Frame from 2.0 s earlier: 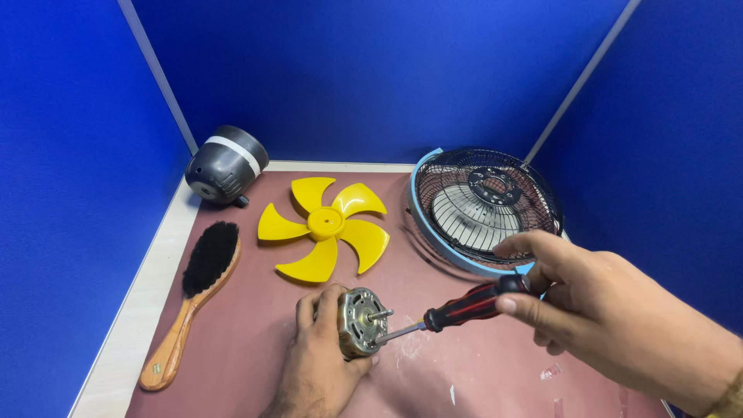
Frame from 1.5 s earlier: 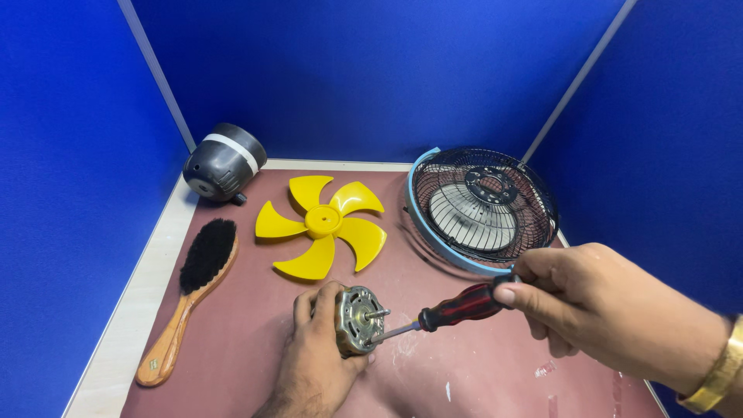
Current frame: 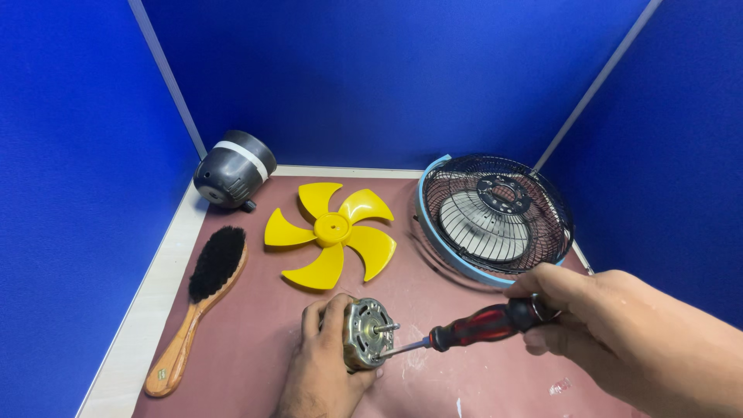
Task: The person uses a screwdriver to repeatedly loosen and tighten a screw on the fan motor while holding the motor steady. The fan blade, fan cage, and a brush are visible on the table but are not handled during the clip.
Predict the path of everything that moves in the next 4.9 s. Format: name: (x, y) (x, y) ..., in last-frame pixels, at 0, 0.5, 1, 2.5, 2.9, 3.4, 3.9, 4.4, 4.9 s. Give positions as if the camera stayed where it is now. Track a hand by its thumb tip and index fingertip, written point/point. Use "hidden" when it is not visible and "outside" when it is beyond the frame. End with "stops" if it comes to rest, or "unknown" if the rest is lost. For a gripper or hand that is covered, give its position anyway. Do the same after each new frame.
right hand: (527, 340)/(520, 303) (499, 299)/(533, 327) (516, 327)/(511, 307) (533, 347)/(509, 293) (516, 337)/(529, 320) (513, 331)/(485, 278) (498, 322)/(527, 312) (503, 349)/(517, 328) (484, 313)/(521, 329)

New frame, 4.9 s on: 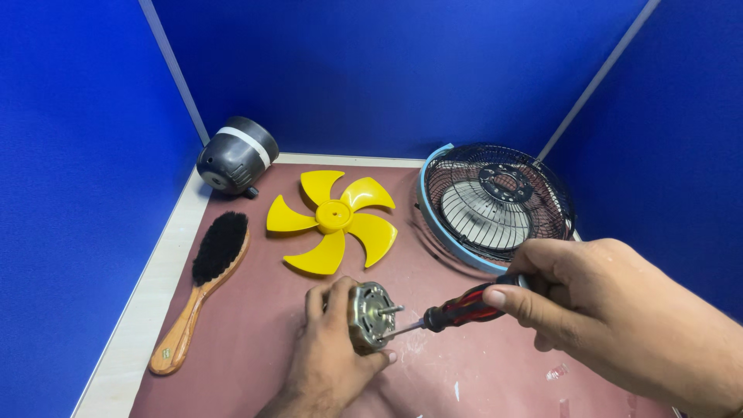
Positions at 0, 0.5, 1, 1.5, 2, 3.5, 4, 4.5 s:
red and black screwdriver: (448, 315) (436, 313) (503, 266) (551, 326) hidden (488, 358) (620, 238) (614, 207)
metal fan motor: (370, 317) (352, 315) (349, 312) (359, 312) (345, 318) (399, 385) (477, 251) (496, 246)
left hand: (393, 358)/(350, 276) (365, 347)/(321, 282) (356, 332)/(321, 278) (372, 339)/(330, 278) (365, 331)/(336, 283) (408, 407)/(389, 339) (500, 278)/(448, 216) (539, 291)/(470, 209)
right hand: (487, 294)/(524, 311) (490, 294)/(504, 304) (595, 306)/(561, 307) outside/(542, 389) unknown

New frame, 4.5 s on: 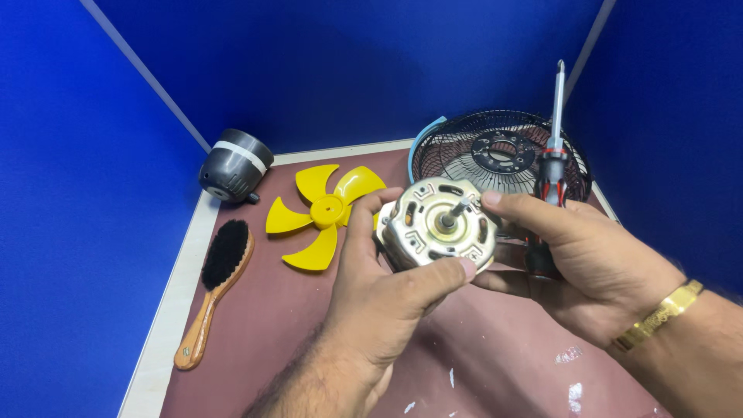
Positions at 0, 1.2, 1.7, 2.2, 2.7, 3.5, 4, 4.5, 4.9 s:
red and black screwdriver: (553, 168) (554, 342) (527, 346) (526, 342) (524, 325) (529, 317) (534, 322) (536, 318) (534, 312)
metal fan motor: (439, 228) (405, 319) (404, 323) stops
left hand: (467, 266)/(409, 195) (430, 345)/(384, 289) (427, 350)/(383, 293) (428, 351)/(383, 294) (423, 356)/(383, 294) (425, 358)/(386, 293) stops
right hand: (495, 199)/(481, 206) (576, 364)/(596, 366) (545, 365)/(566, 370) (540, 356)/(564, 363) (576, 353)/(571, 315) (597, 332)/(599, 300) (598, 309)/(604, 306) (625, 294)/(627, 305) (622, 290)/(636, 303)

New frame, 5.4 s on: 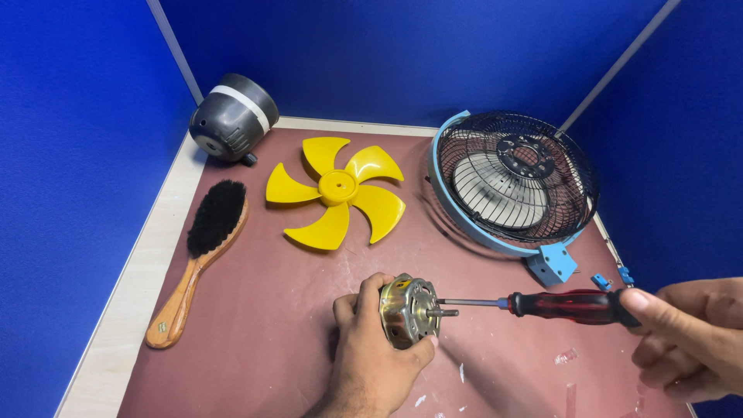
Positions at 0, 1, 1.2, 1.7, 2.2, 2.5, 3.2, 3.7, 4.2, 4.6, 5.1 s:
red and black screwdriver: (528, 304) (526, 302) (529, 305) (527, 304) (527, 301) (522, 301) (524, 299) (521, 291) (518, 288) (520, 292) (518, 299)
right hand: (640, 303)/(647, 323) (633, 301)/(647, 313) (627, 293)/(633, 281) (637, 289)/(638, 272) (626, 293)/(631, 272) (631, 294)/(643, 311) (613, 302)/(612, 263) (619, 299)/(619, 253) (604, 293)/(606, 268) (613, 270)/(627, 305) (617, 295)/(628, 297)

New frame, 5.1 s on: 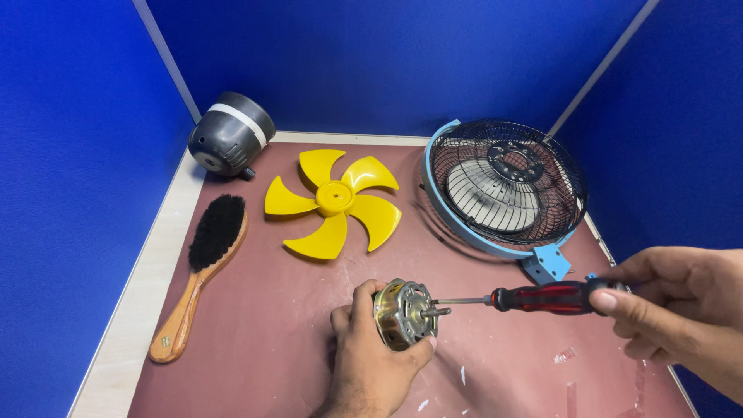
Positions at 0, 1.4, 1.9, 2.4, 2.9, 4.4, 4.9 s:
red and black screwdriver: (511, 300) (530, 299) (527, 302) (521, 295) (509, 312) (529, 307) (511, 317)
right hand: (604, 291)/(616, 293) (586, 266)/(584, 262) (626, 311)/(613, 288) (621, 305)/(611, 258) (591, 305)/(577, 262) (566, 341)/(568, 312) (554, 345)/(547, 314)

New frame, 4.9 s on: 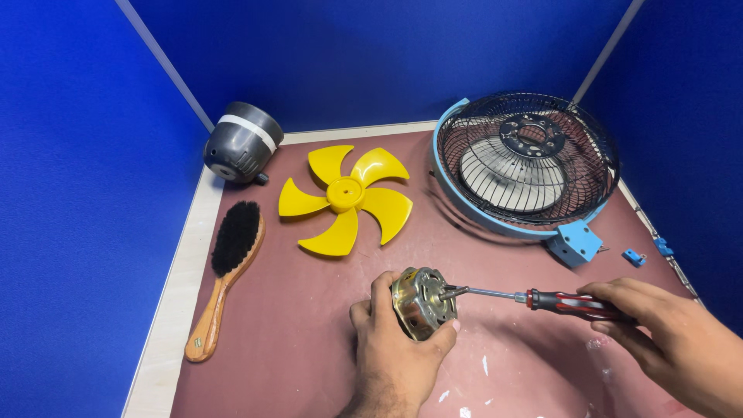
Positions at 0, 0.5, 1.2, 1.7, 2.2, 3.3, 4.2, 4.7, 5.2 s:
red and black screwdriver: (543, 301) (545, 300) (551, 298) (547, 299) (540, 269) (535, 270) (541, 274) stops
right hand: (593, 328)/(584, 294) (593, 323)/(589, 293) (600, 320)/(593, 288) (598, 325)/(589, 289) (630, 267)/(618, 236) (635, 243)/(635, 240) (647, 254)/(645, 251) (630, 264)/(609, 233) (633, 277)/(633, 270)

